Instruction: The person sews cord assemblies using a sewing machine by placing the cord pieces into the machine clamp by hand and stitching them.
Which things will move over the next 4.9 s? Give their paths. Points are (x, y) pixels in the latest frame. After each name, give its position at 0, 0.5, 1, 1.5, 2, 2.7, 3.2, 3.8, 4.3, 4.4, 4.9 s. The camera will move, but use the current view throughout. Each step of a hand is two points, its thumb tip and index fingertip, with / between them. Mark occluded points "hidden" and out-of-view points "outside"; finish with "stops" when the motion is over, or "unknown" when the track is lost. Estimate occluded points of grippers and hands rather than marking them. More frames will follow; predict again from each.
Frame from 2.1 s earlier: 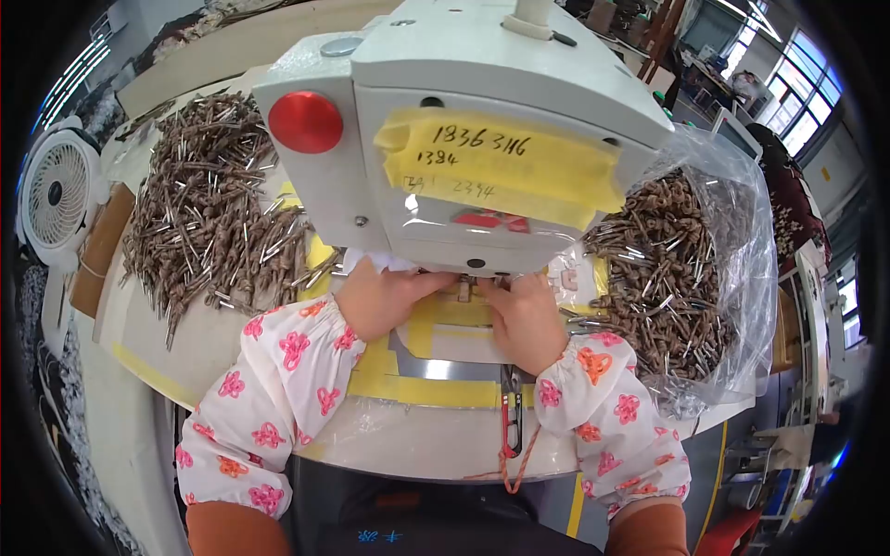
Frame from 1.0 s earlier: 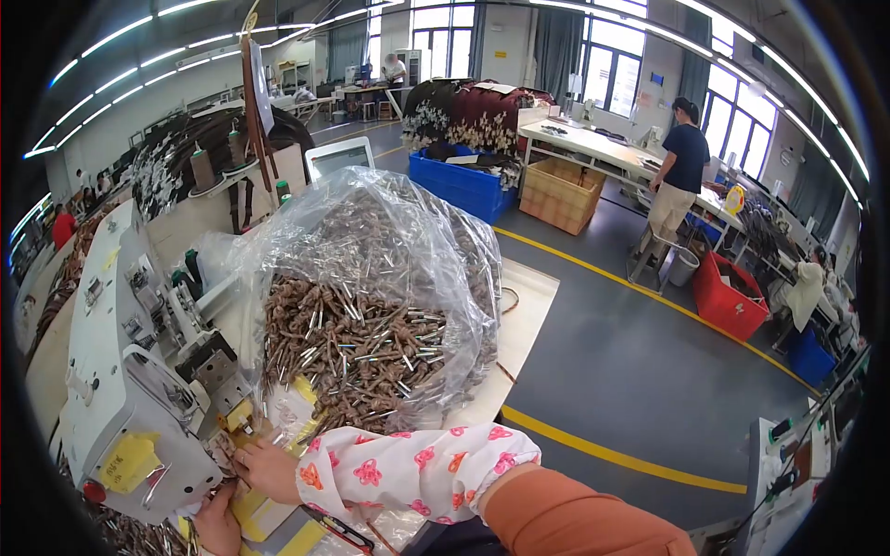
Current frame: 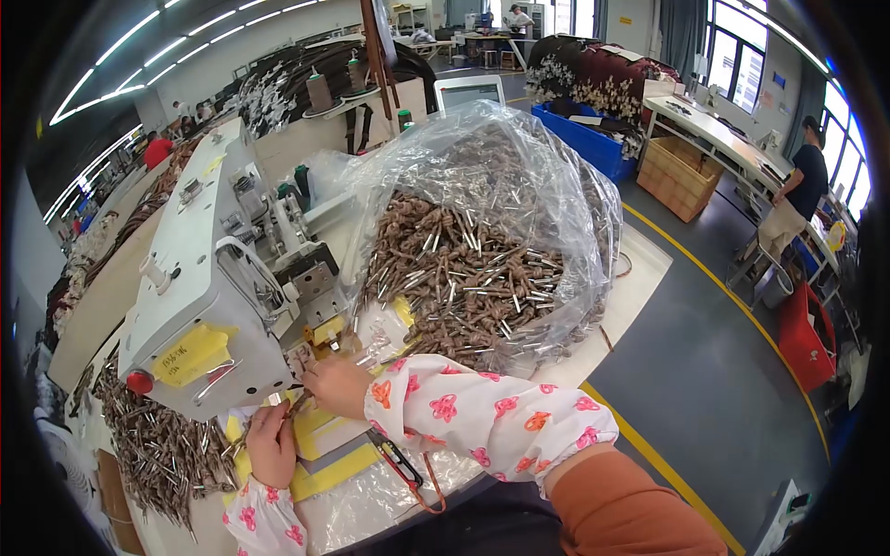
brown knotted cord with metal tips: hidden hidden hidden (326, 419) (316, 405) (305, 413) (306, 393) stops
left hand: (282, 422)/(285, 405) (291, 423)/(286, 402) (285, 411)/(292, 392) (289, 405)/(290, 401) (294, 410)/(292, 402) (304, 418)/(306, 400) (294, 406)/(294, 391) (291, 412)/(299, 389) (285, 412)/(293, 393) stops
right hand: (318, 394)/(313, 384) (423, 329)/(428, 327) (404, 320)/(405, 318) (333, 397)/(324, 397) (327, 392)/(324, 388) (323, 409)/(319, 394) (321, 389)/(315, 378) (332, 388)/(321, 385) stops

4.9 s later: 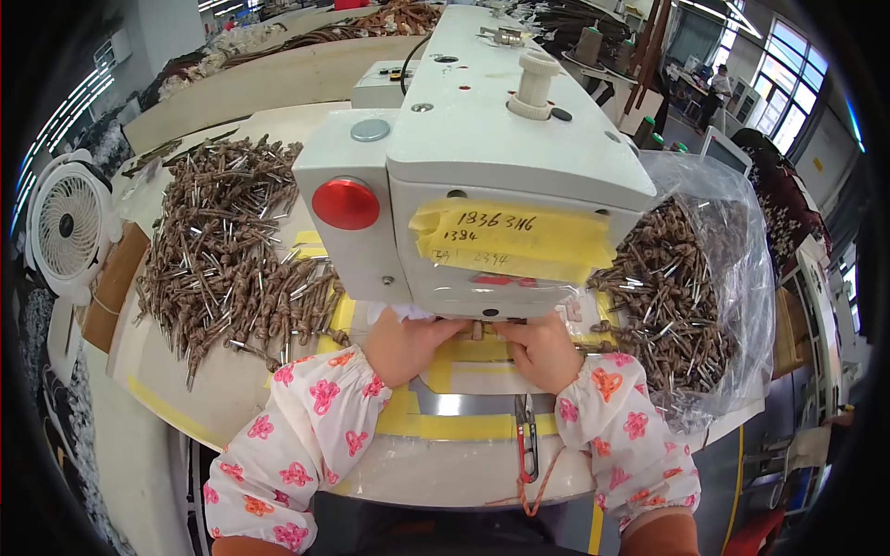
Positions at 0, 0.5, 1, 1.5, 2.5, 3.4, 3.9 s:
brown knotted cord with metal tips: (478, 325) (479, 327) (482, 322) (441, 329) hidden hidden hidden
left hand: (446, 328)/(470, 315) (439, 339)/(466, 328) (441, 333)/(465, 323) (401, 349)/(430, 338) (447, 334)/(464, 320) (447, 325)/(440, 322) (445, 338)/(456, 322)
right hand: (515, 339)/(497, 326) (514, 338)/(500, 323) (500, 336)/(495, 326) (528, 338)/(528, 329) (499, 345)/(489, 339) (478, 366)/(475, 353) (498, 355)/(484, 340)

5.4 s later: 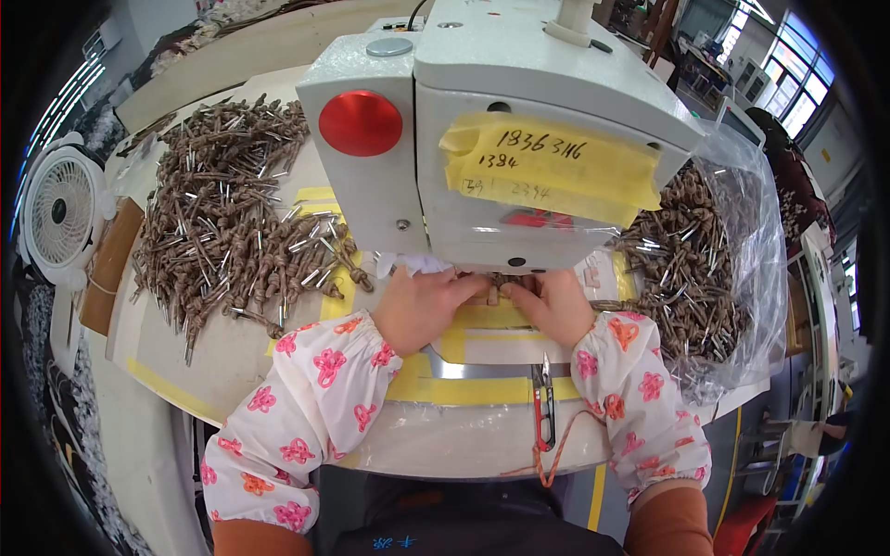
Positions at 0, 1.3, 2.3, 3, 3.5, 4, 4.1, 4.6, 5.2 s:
brown knotted cord with metal tips: (496, 284) (494, 283) (502, 277) (494, 286) (403, 280) (394, 280) stops
brown knotted cord with metal tips: hidden hidden hidden hidden hidden (542, 326) (536, 336) (492, 323) (493, 320)
bunch of brown knotted cords: hidden hidden hidden (322, 274) (322, 274) (292, 273) (290, 278) (190, 245) (202, 231)
left hand: (459, 292)/(484, 282) (443, 294)/(476, 279) (461, 300)/(490, 291) (456, 304)/(474, 282) (371, 268)/(359, 241) (292, 282)/(291, 219) (278, 282)/(286, 231) (157, 216)/(146, 198) (352, 274)/(361, 249)
right hand: (510, 293)/(511, 276) (520, 303)/(508, 282) (505, 295)/(502, 276) (515, 292)/(518, 284) (605, 257)/(605, 250) (568, 293)/(563, 286) (552, 307)/(543, 299) (527, 328)/(520, 308) (511, 330)/(507, 311)

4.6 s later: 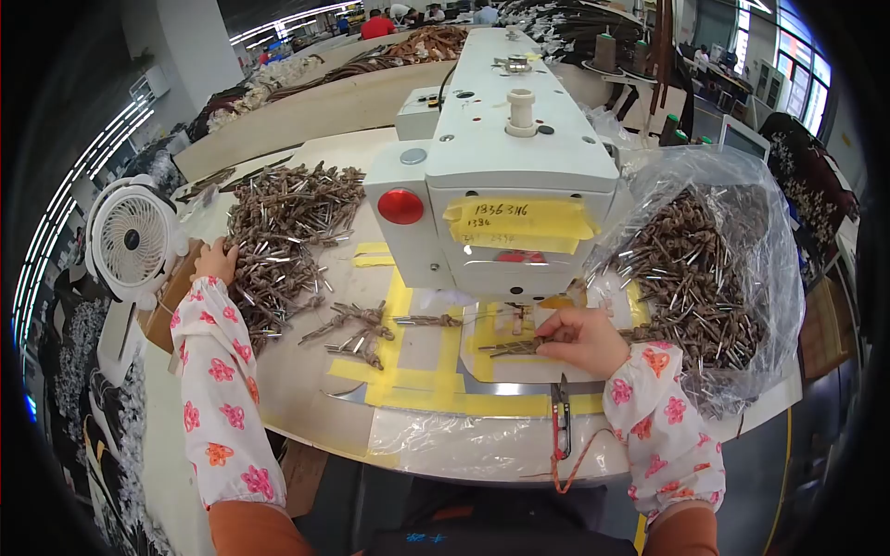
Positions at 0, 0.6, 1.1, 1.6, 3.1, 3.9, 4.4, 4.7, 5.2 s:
brown knotted cord with metal tips: (515, 347) (516, 346) (513, 340) (520, 326) (519, 316) (520, 313) (507, 309) stops
bunch of brown knotted cords: (261, 285) (282, 271) hidden hidden hidden hidden hidden hidden hidden
left hand: (232, 258)/(221, 242) (403, 311)/(410, 292) (491, 319)/(502, 308) (504, 327)/(507, 312) (489, 332)/(503, 318) (485, 327)/(507, 318) (484, 327)/(505, 312) (490, 326)/(510, 316) (485, 328)/(503, 318)
right hand: (543, 351)/(539, 335) (532, 354)/(528, 338) (528, 351)/(527, 335) (536, 338)/(533, 320) (534, 323)/(531, 314) (535, 336)/(530, 319) (512, 323)/(519, 307) (513, 332)/(521, 323) (520, 324)/(522, 313)

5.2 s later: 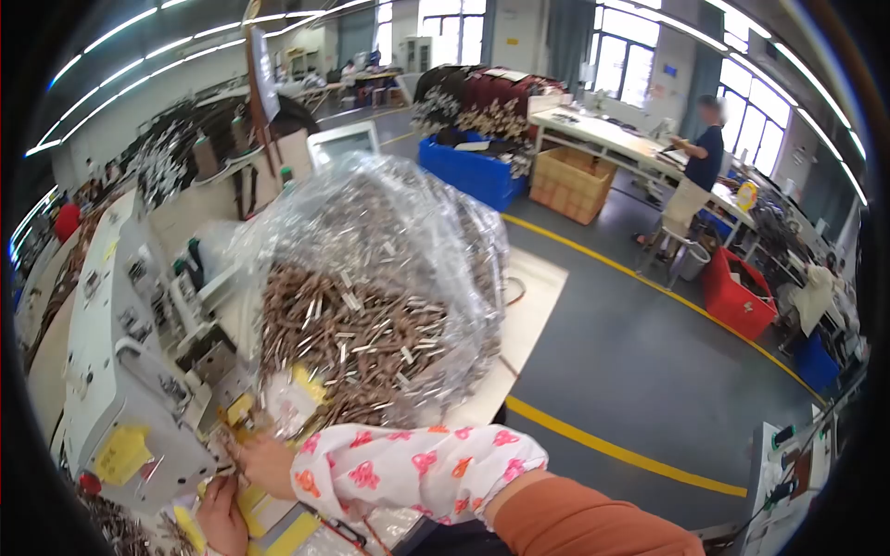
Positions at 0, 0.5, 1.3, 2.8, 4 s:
brown knotted cord with metal tips: (234, 470) (218, 482) hidden hidden (184, 529)
brown knotted cord with metal tips: hidden hidden hidden (278, 375) (245, 492)
left hand: (227, 498)/(230, 481) (207, 512)/(208, 495) (222, 492)/(222, 474) (229, 496)/(225, 482) (245, 502)/(238, 491)
right hand: (253, 470)/(248, 460) (243, 480)/(240, 473) (290, 412)/(289, 408) (290, 348)/(279, 343) (249, 490)/(250, 489)

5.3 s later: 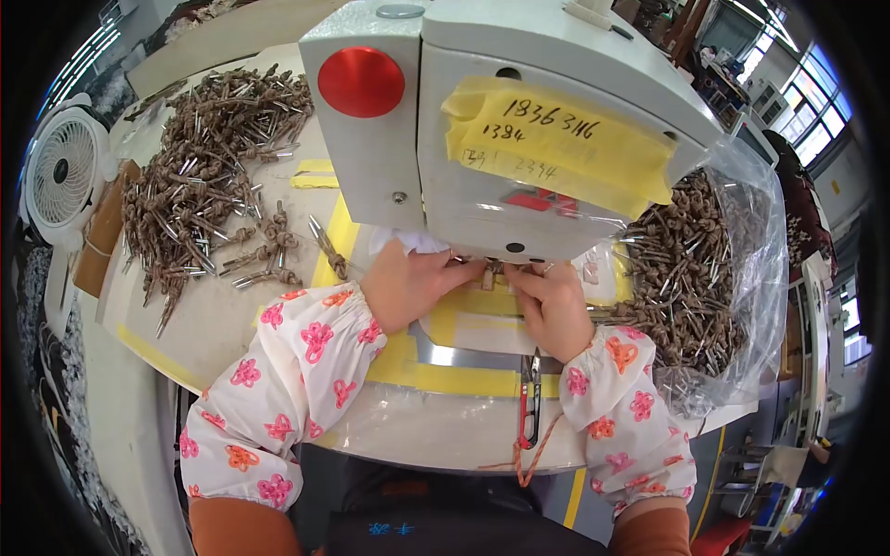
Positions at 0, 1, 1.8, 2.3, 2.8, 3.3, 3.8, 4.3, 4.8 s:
brown knotted cord with metal tips: (489, 268) (488, 265) (478, 263) (470, 269) (346, 255) stops
brown knotted cord with metal tips: hidden hidden hidden hidden (592, 299) (487, 288) (493, 272) stops
left hand: (450, 275)/(482, 265) (441, 274)/(473, 261) (440, 274)/(477, 265) (427, 294)/(460, 284) (448, 283)/(465, 263) (464, 289)/(485, 269) (461, 283)/(474, 274) (458, 286)/(478, 273) (447, 294)/(479, 275)
right hand: (521, 290)/(507, 273) (522, 292)/(507, 271) (519, 294)/(509, 270) (522, 286)/(522, 272) (611, 311)/(612, 297) (500, 306)/(499, 278) (508, 285)/(511, 268) (515, 278)/(510, 267) (519, 292)/(511, 277)

